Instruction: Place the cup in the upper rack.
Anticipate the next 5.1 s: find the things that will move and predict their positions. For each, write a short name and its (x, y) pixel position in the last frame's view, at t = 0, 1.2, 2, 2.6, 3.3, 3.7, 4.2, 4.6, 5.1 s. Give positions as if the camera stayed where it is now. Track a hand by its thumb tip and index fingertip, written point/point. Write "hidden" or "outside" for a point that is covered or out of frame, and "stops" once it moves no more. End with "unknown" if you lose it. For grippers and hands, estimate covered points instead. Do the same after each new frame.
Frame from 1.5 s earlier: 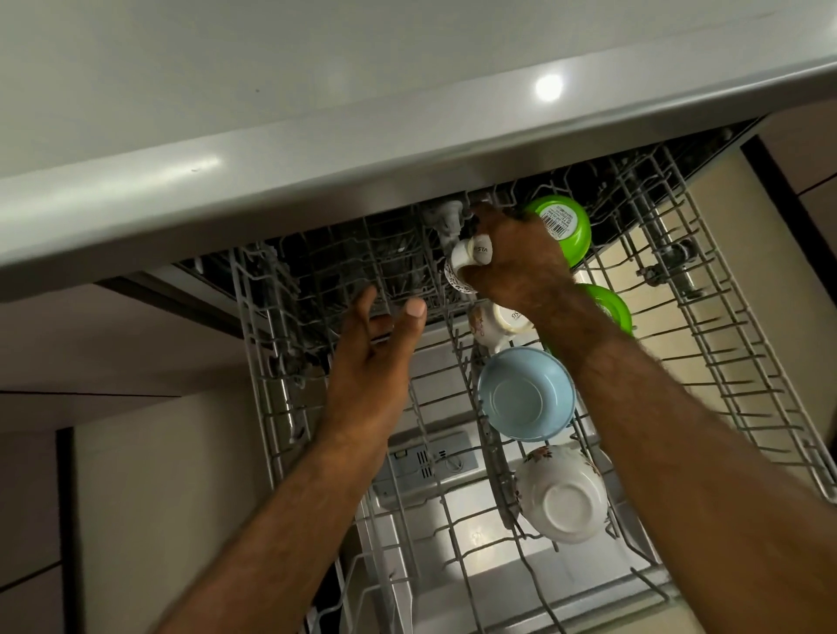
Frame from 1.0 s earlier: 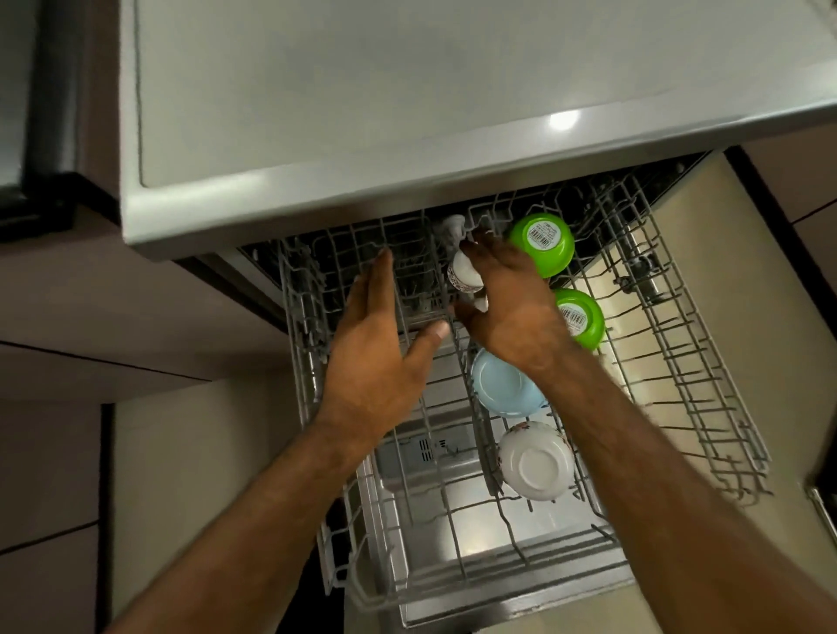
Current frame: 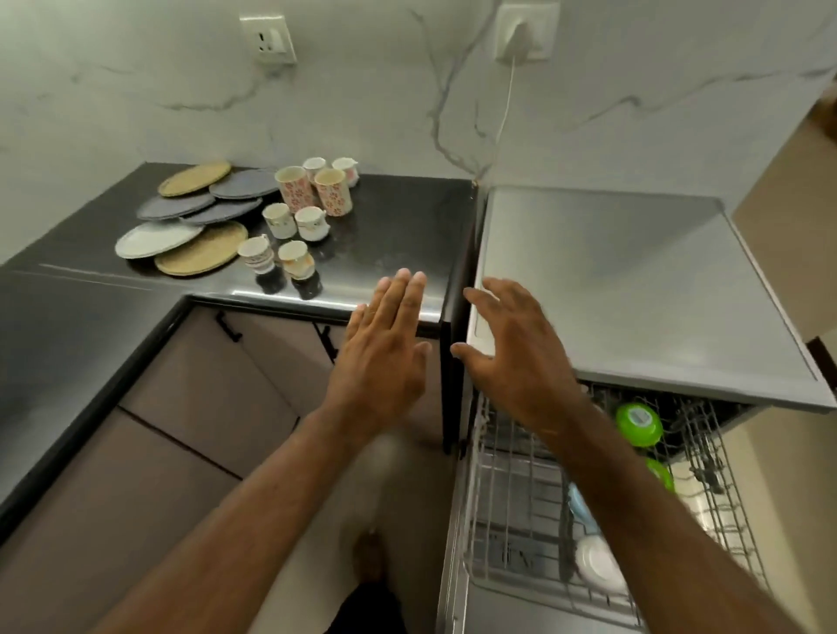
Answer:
white teacup with patterned rim: (258, 254) (258, 254) (278, 250) (447, 396) (504, 465) (516, 471) (523, 474) (537, 489) (551, 492)
cream and orange teacup: (297, 259) (297, 259) (330, 255) (507, 428) (561, 526) (549, 537) (550, 538) (546, 538) (541, 538)
left hand: (421, 338)/(411, 267) (269, 265)/(230, 234) (299, 264)/(281, 239) (462, 430)/(456, 387) (514, 491)/(511, 453) (526, 495)/(524, 456) (535, 497)/(531, 464) (542, 483)/(544, 486) (530, 447)/(519, 437)
right hand: (446, 344)/(462, 282) (264, 270)/(300, 238) (301, 264)/(330, 240) (481, 439)/(528, 402) (543, 524)/(592, 512) (538, 525)/(582, 520) (535, 522)/(577, 523) (530, 503)/(559, 489) (546, 504)/(562, 473)

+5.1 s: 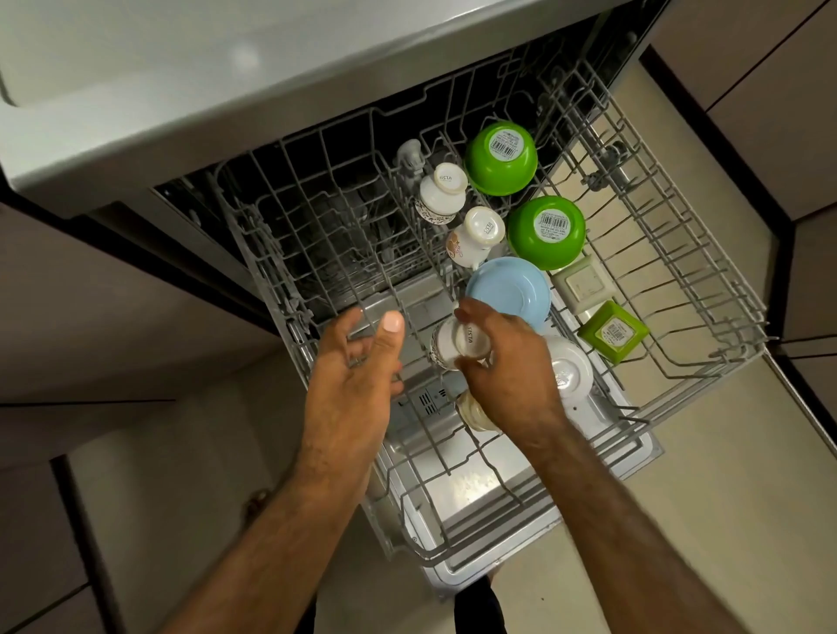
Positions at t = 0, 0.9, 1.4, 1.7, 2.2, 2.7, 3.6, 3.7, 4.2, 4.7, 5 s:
small cup with purple and yellow flowers: outside outside outside outside outside outside hidden hidden (67, 346) (281, 288) (283, 297)
white cup with branch pattern: outside outside outside outside outside outside hidden hidden (404, 324) (418, 279) (407, 288)
left hand: (395, 316)/(366, 299) (273, 309)/(168, 199) unknown
right hand: (461, 365)/(460, 304) (375, 301)/(368, 224) unknown

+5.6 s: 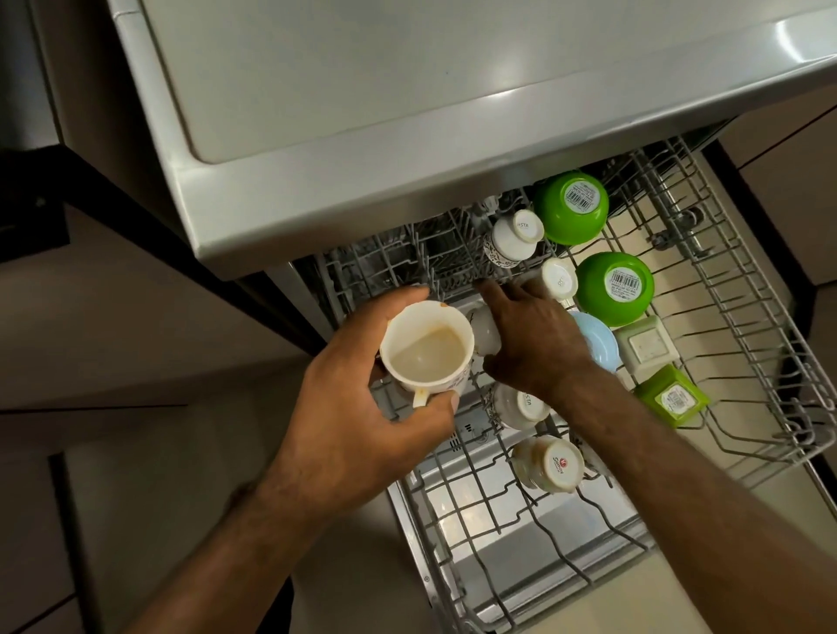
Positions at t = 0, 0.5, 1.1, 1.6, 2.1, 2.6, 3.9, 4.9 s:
small cup with purple and yellow flowers: (428, 350) (434, 339) (459, 318) (476, 264) (461, 271) stops
left hand: (456, 397)/(427, 295) (465, 383)/(435, 287) (465, 334)/(451, 296) (467, 305)/(398, 244) (457, 322)/(403, 249) (414, 376)/(362, 275) unknown
right hand: (492, 362)/(483, 281) (489, 377)/(484, 286) (487, 367)/(494, 285) (478, 290)/(492, 211) (469, 297)/(454, 226) (460, 340)/(457, 276) outside unknown

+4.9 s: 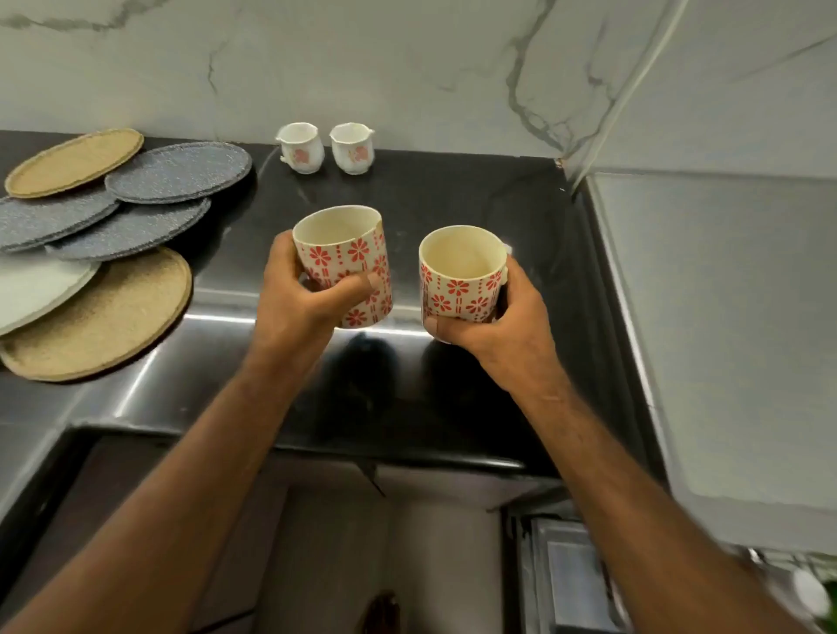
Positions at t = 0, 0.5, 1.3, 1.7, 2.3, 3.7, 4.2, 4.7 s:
tall mug with red flowers: (344, 265) (665, 531) (674, 632) (669, 625) (681, 616) outside stops
tall mug with red flowers: (462, 278) outside outside outside outside stops
left hand: (378, 292)/(332, 241) outside/(673, 491) outside/(708, 622) outside/(713, 623) outside/(718, 620) outside/(701, 575) (740, 598)/(712, 491) (398, 261)/(368, 189)
right hand: (433, 332)/(480, 258) outside outside outside outside outside/(745, 623) (756, 631)/(771, 542) (416, 289)/(437, 232)

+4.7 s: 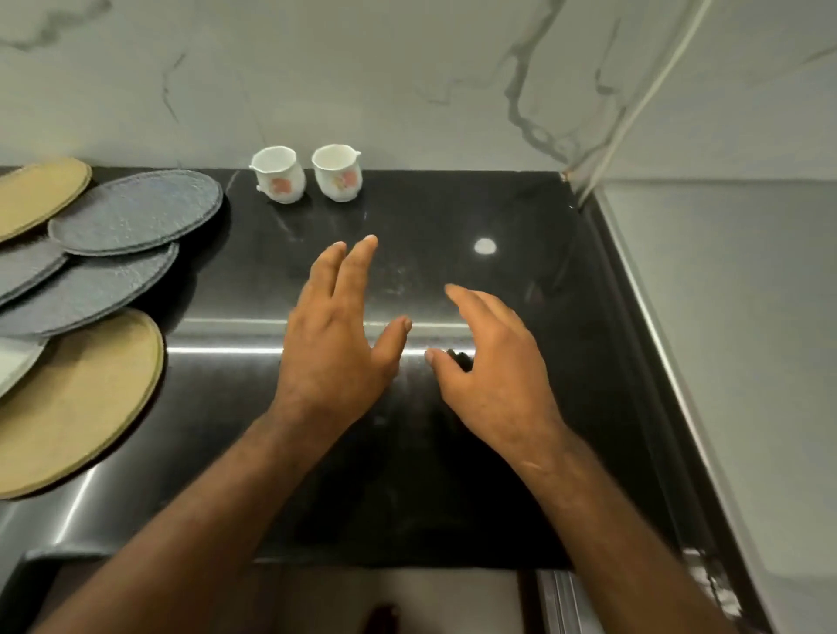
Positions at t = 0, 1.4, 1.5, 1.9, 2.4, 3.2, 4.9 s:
white faceted cup with pink flower: (279, 174) (299, 199) (315, 207) (509, 363) outside outside (758, 586)
white faceted cup with pink flower: (337, 173) (383, 211) (404, 225) (641, 404) outside (698, 591) (692, 597)
left hand: (406, 319)/(366, 238) (335, 218)/(294, 196) (358, 229)/(314, 205) (587, 415)/(500, 348) outside outside outside/(735, 574)
right hand: (429, 349)/(448, 281) (355, 242)/(410, 182) (376, 262)/(434, 199) (604, 462)/(665, 352) outside (684, 620)/(701, 538) (788, 622)/(772, 551)

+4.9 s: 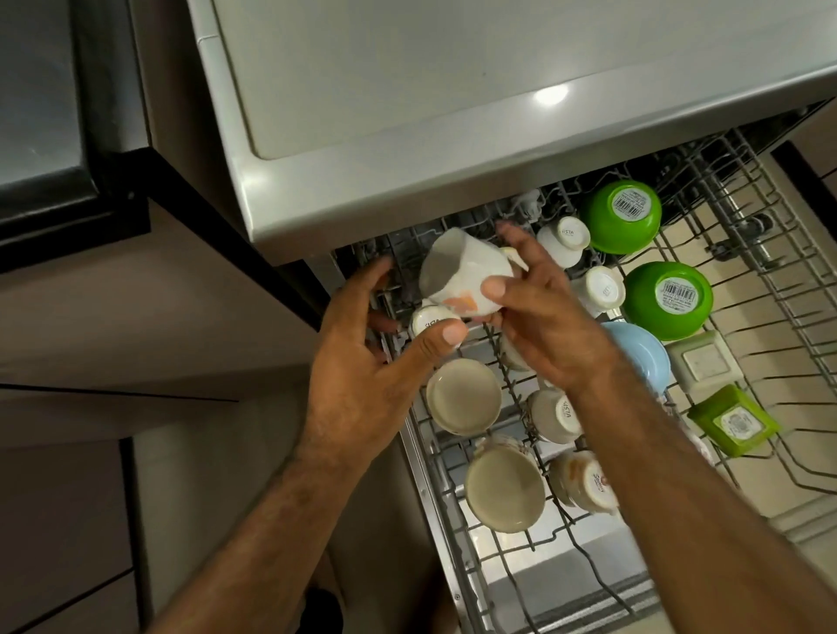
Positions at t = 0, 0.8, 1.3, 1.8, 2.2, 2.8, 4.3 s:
white faceted cup with pink flower: (464, 273) (425, 271) (405, 269) (414, 275) stops
grey wire dishwasher rack: (602, 373) (602, 373) (602, 373) (602, 373) (602, 373) (602, 373) (587, 253)
left hand: (454, 325)/(388, 250) (394, 321)/(334, 267) (413, 344)/(346, 285) (501, 424)/(407, 318) (595, 544)/(494, 431) outside/(661, 571) (575, 390)/(561, 398)

